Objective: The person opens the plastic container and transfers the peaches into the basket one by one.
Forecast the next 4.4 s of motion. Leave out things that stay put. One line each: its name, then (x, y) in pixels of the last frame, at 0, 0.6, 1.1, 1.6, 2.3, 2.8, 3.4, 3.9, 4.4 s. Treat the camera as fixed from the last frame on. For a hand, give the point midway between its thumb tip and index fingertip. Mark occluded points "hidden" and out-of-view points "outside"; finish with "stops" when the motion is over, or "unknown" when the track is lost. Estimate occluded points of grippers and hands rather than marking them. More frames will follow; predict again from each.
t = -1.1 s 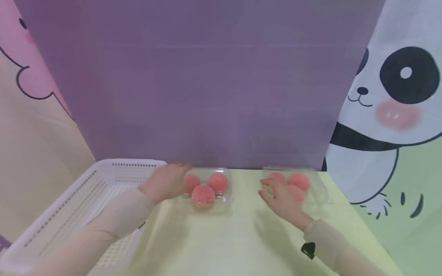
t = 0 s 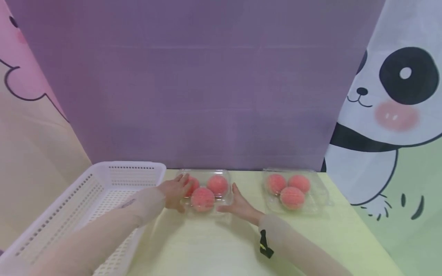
left hand: (190, 194) (190, 194) (191, 193) (188, 194) (199, 194) (223, 196) stops

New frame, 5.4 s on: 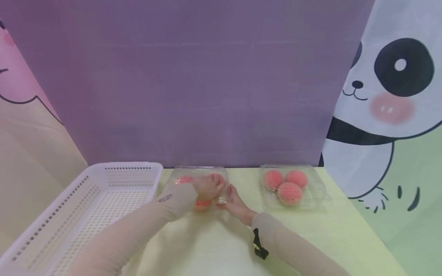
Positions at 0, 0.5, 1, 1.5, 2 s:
left hand: (216, 191) (213, 190) (177, 180) (180, 179) (176, 148)

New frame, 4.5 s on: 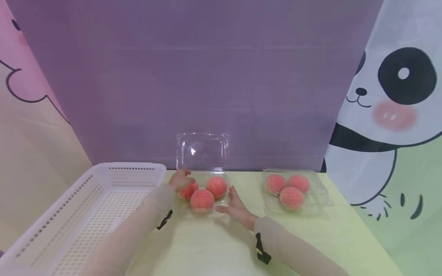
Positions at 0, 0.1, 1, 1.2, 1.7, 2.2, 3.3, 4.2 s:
pink peach: (188, 189) (188, 189) (192, 188) (193, 187) (193, 187) (193, 187) (201, 176) (206, 176)
left hand: (194, 176) (193, 177) (196, 183) (196, 183) (197, 184) (197, 185) (207, 176) (212, 175)

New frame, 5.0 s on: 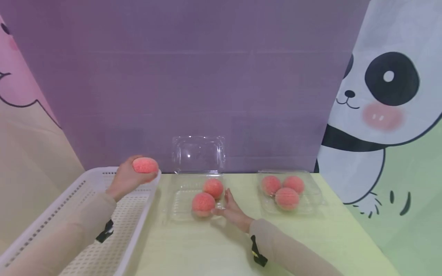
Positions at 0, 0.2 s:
pink peach: (145, 169) (134, 168)
left hand: (151, 165) (139, 165)

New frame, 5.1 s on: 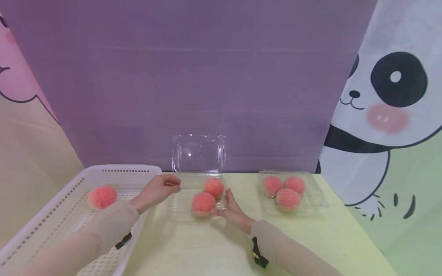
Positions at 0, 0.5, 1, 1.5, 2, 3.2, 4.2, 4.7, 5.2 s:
pink peach: (204, 204) (204, 204) (204, 204) (205, 203) (202, 202) (197, 198) (196, 193) stops
left hand: (182, 185) (198, 192) (210, 194) (213, 200) (208, 200) (203, 198) (201, 191) (204, 189) (205, 191)

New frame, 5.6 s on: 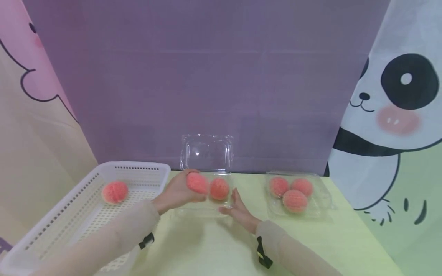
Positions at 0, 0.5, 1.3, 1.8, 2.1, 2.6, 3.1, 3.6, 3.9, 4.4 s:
pink peach: (197, 185) (169, 179) (143, 177) (140, 181) (139, 185) (143, 189) (143, 190) (140, 191) stops
left hand: (203, 185) (176, 179) (149, 174) (146, 180) (144, 184) (147, 187) (147, 188) (144, 190) (144, 190) (143, 185)

